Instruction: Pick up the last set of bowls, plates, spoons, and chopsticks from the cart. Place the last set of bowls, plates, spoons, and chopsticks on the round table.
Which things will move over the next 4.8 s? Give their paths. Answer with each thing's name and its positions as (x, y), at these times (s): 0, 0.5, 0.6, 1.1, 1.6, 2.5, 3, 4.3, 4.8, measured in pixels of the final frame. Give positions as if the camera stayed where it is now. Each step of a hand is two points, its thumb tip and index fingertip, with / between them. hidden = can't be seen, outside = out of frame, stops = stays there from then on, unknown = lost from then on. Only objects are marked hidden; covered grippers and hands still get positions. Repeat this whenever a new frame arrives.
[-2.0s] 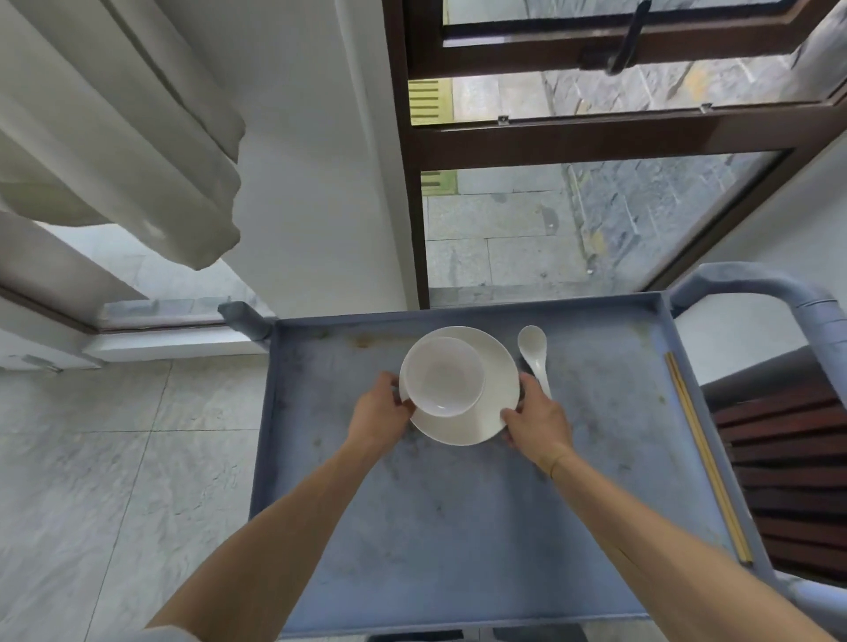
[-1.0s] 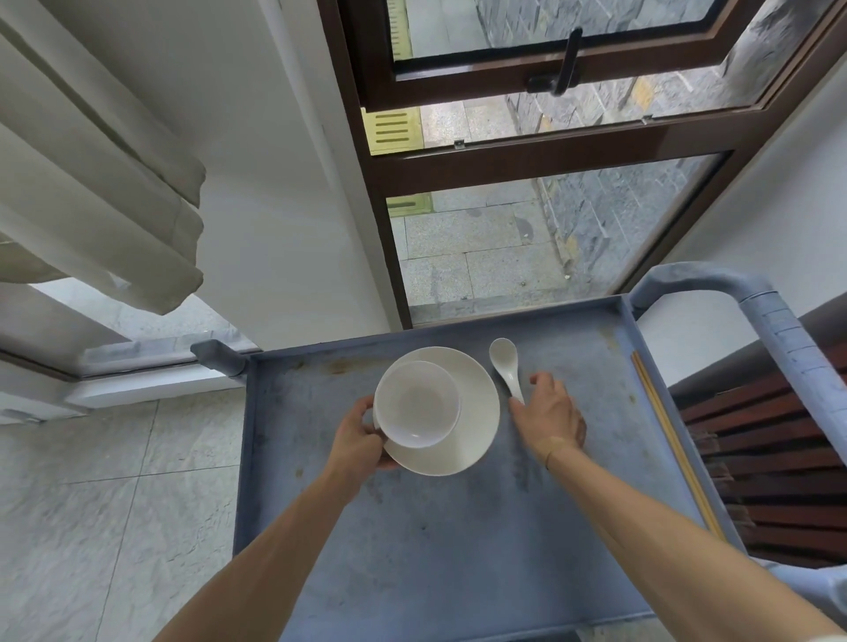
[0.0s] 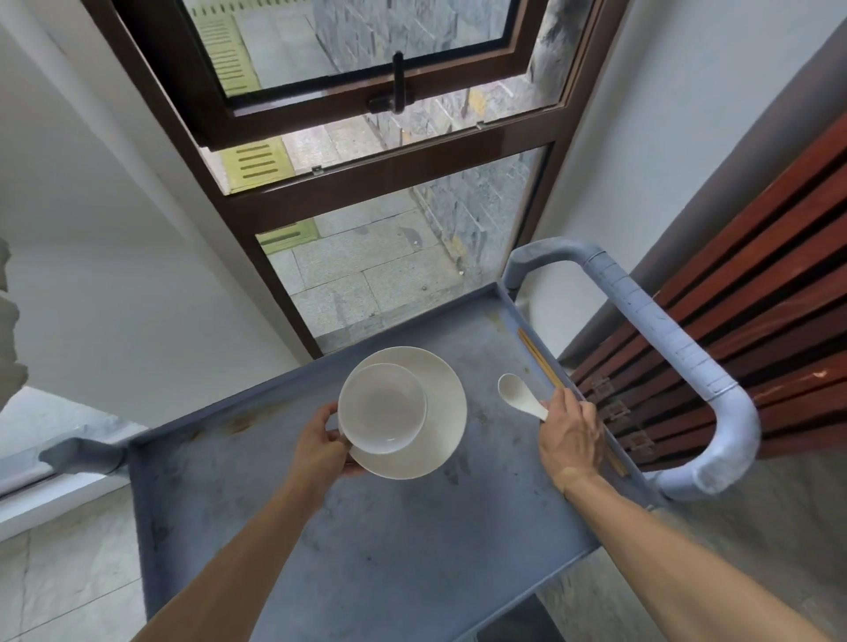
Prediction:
white plate: (405, 413) (403, 419) (400, 420) (399, 425) (414, 433) outside outside outside hidden
small white bowl: (383, 408) (380, 415) (379, 416) (377, 421) (392, 425) (700, 607) outside outside hidden
white soup spoon: (521, 396) (510, 400) (512, 403) (512, 408) (516, 395) outside outside hidden hidden
pair of wooden chopsticks: (561, 388) (552, 392) (548, 390) (545, 388) (533, 407) outside outside hidden hidden
left hand: (356, 441)/(351, 407) (356, 445)/(351, 410) (353, 446)/(349, 413) (354, 450)/(347, 416) (365, 447)/(364, 418) (647, 616)/(669, 581) outside outside unknown
right hand: (550, 404)/(557, 401) (555, 409)/(553, 398) (557, 407)/(554, 398) (555, 418)/(554, 404) (529, 416)/(527, 415) outside outside unknown

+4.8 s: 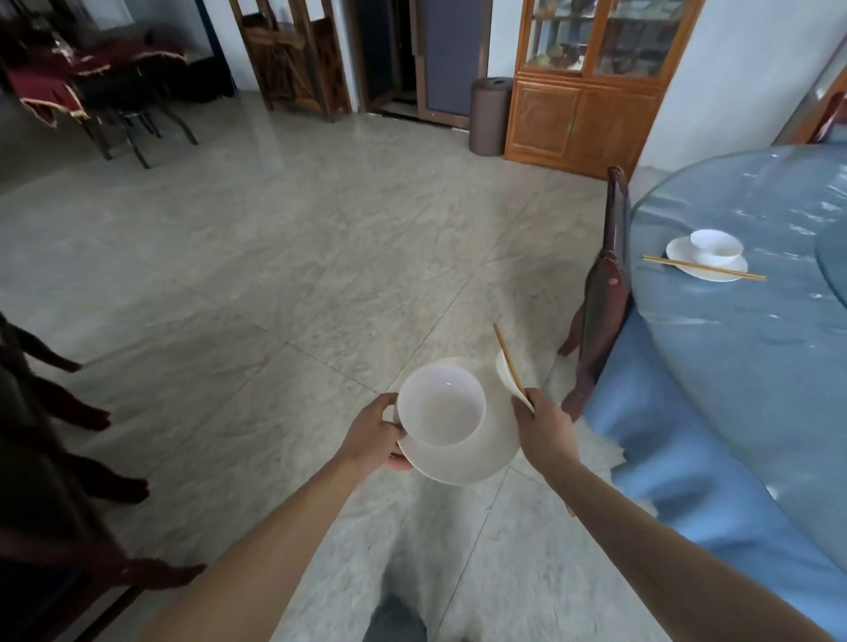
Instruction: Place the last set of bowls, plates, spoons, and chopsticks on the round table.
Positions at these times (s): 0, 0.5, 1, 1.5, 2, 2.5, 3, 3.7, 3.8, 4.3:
white plate: (459, 421) (453, 290) (485, 210) (528, 158) (556, 122) (586, 106) (634, 86) (703, 72) (719, 69) (791, 63)
small white bowl: (441, 404) (444, 277) (477, 200) (521, 149) (553, 115) (584, 99) (632, 81) (704, 68) (721, 65) (795, 58)
white soup spoon: (510, 376) (496, 264) (520, 191) (560, 144) (588, 115) (616, 101) (664, 84) (733, 69) (750, 65) (827, 58)
pair of wooden chopsticks: (525, 398) (507, 280) (528, 203) (566, 153) (590, 122) (617, 108) (664, 90) (730, 74) (745, 69) (822, 63)
left hand: (393, 435)/(409, 399) (408, 285)/(420, 268) (445, 209)/(457, 199) (496, 152)/(507, 145) (529, 119)/(540, 112) (564, 100)/(574, 95) (612, 81)/(622, 77) (686, 64)/(699, 63) (698, 62)/(712, 61) (772, 55)/(790, 54)
right hand: (519, 398)/(511, 405) (499, 276)/(493, 283) (523, 202)/(516, 210) (564, 151)/(557, 156) (587, 120)/(581, 125) (616, 104)/(609, 111) (661, 86)/(655, 93) (730, 72)/(722, 76) (744, 69)/(735, 72) (823, 61)/(814, 64)

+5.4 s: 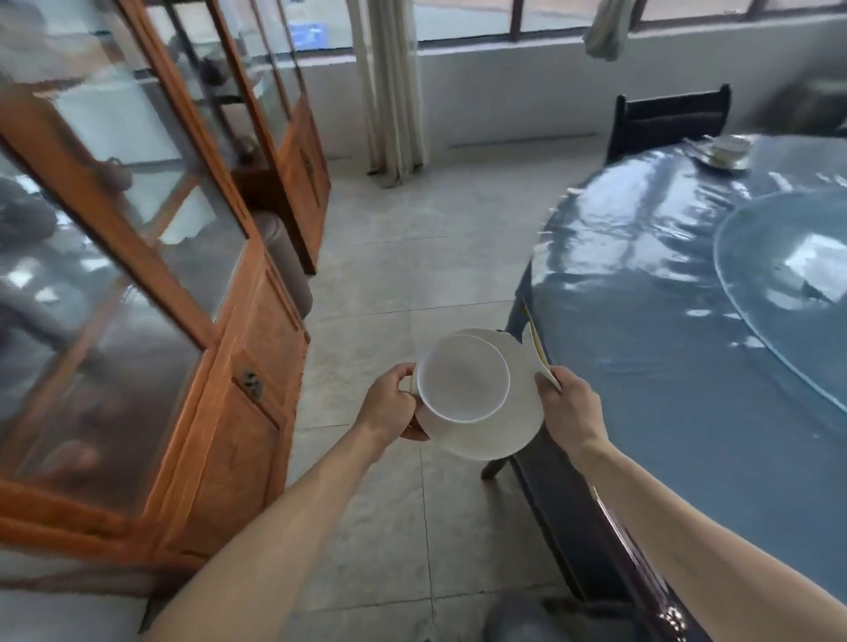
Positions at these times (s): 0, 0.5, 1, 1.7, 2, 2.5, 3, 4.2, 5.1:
white plate: (479, 394) (611, 339) (705, 366) (683, 403) (683, 412) stops
small white bowl: (463, 379) (596, 331) (685, 360) (668, 403) (669, 412) (668, 416) (687, 389) stops
white soup spoon: (536, 355) (676, 338) (774, 394) (734, 447) (734, 453) (727, 455) (723, 421) (673, 400) (679, 407)
pair of wooden chopsticks: (552, 373) (684, 364) (779, 415) (737, 459) (737, 465) (736, 468) (757, 442) (695, 412) (700, 458)
left hand: (403, 403)/(429, 369) (546, 327)/(577, 311) (636, 335)/(671, 331) (649, 372)/(671, 373) (648, 380)/(660, 377) (651, 381)/(660, 379) (653, 367)/(654, 367) (680, 417)/(676, 423) (660, 476)/(651, 478)
right hand: (542, 375)/(532, 387) (681, 356)/(667, 366) (770, 405)/(751, 409) (732, 451)/(715, 446) (732, 460)/(718, 454) (721, 455)/(720, 463) (739, 434)/(731, 437) (694, 405)/(688, 414) (703, 441)/(677, 441)

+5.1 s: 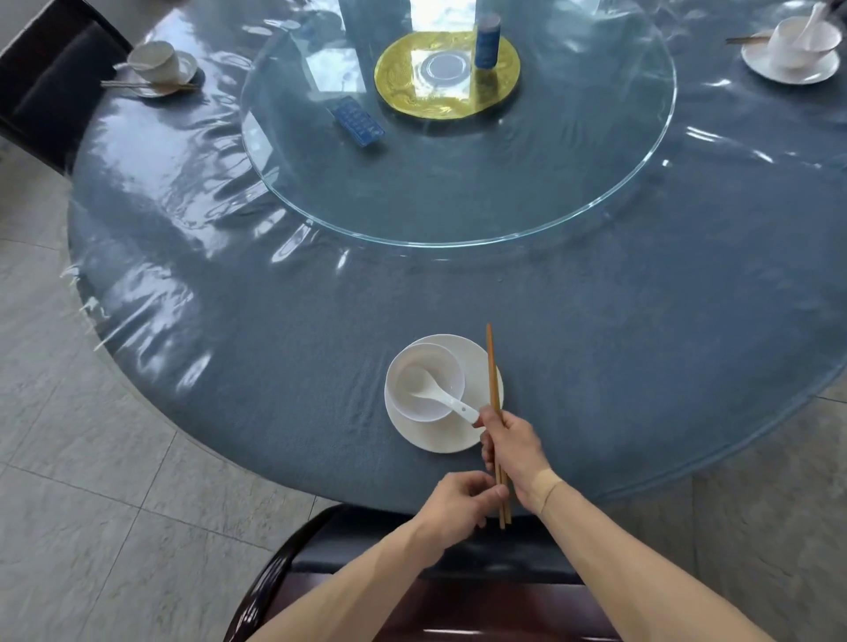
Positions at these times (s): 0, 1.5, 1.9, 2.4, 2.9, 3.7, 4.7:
pair of wooden chopsticks: (498, 424) (474, 405) (471, 405) (471, 405) (472, 406) (466, 410) (464, 413)
left hand: (504, 486)/(504, 501) (475, 459)/(483, 469) (467, 462)/(470, 473) (381, 396)/(381, 393) (392, 389)/(396, 369) (383, 394)/(388, 373) (381, 396)/(387, 382)
right hand: (484, 409)/(473, 431) (473, 451)/(479, 453) (479, 442)/(482, 449) (502, 395)/(503, 380) (498, 396)/(499, 380) (493, 396)/(492, 383) (492, 401)/(491, 382)

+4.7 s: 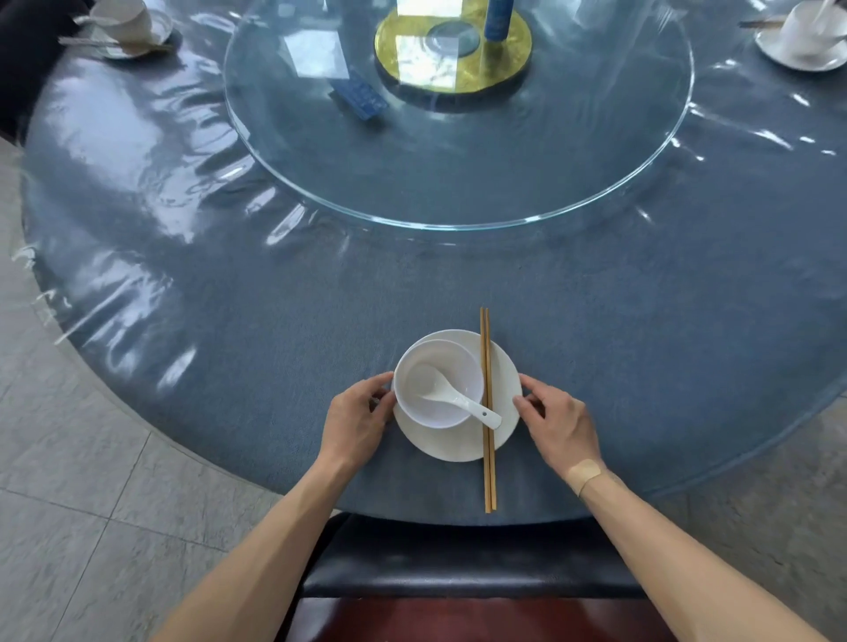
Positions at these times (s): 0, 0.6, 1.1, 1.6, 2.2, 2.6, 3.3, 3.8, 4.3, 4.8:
white soup spoon: (451, 394) (471, 411) stops
left hand: (394, 392)/(401, 376) (444, 403)/(450, 399) (757, 509)/(743, 492) outside outside outside outside outside outside outside
right hand: (518, 396)/(514, 376) (583, 429)/(575, 419) outside outside outside outside outside outside outside outside

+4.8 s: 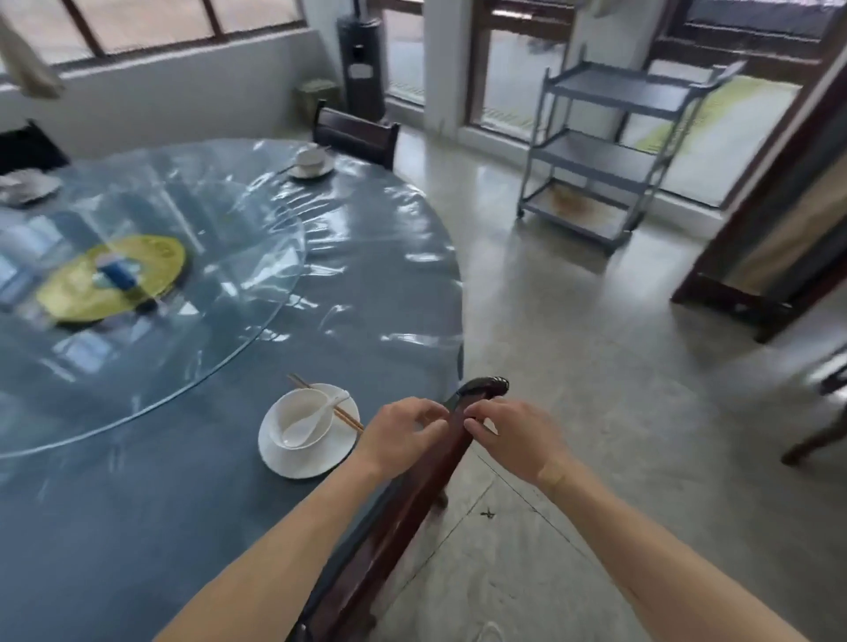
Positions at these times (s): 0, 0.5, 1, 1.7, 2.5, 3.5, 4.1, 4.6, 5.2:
left hand: (444, 424)/(447, 415) (344, 416)/(347, 409) (261, 450)/(263, 448) (276, 464)/(263, 453) (281, 475)/(267, 456) (284, 474)/(270, 456) (285, 474)/(271, 456) (286, 472)/(271, 455) (266, 465)/(255, 454)
right hand: (469, 417)/(464, 414) (381, 388)/(377, 386) (350, 371)/(346, 373) (341, 391)/(322, 383) (346, 392)/(321, 386) (349, 395)/(323, 388) (351, 394)/(324, 387) (351, 393)/(323, 387) (346, 368)/(337, 367)

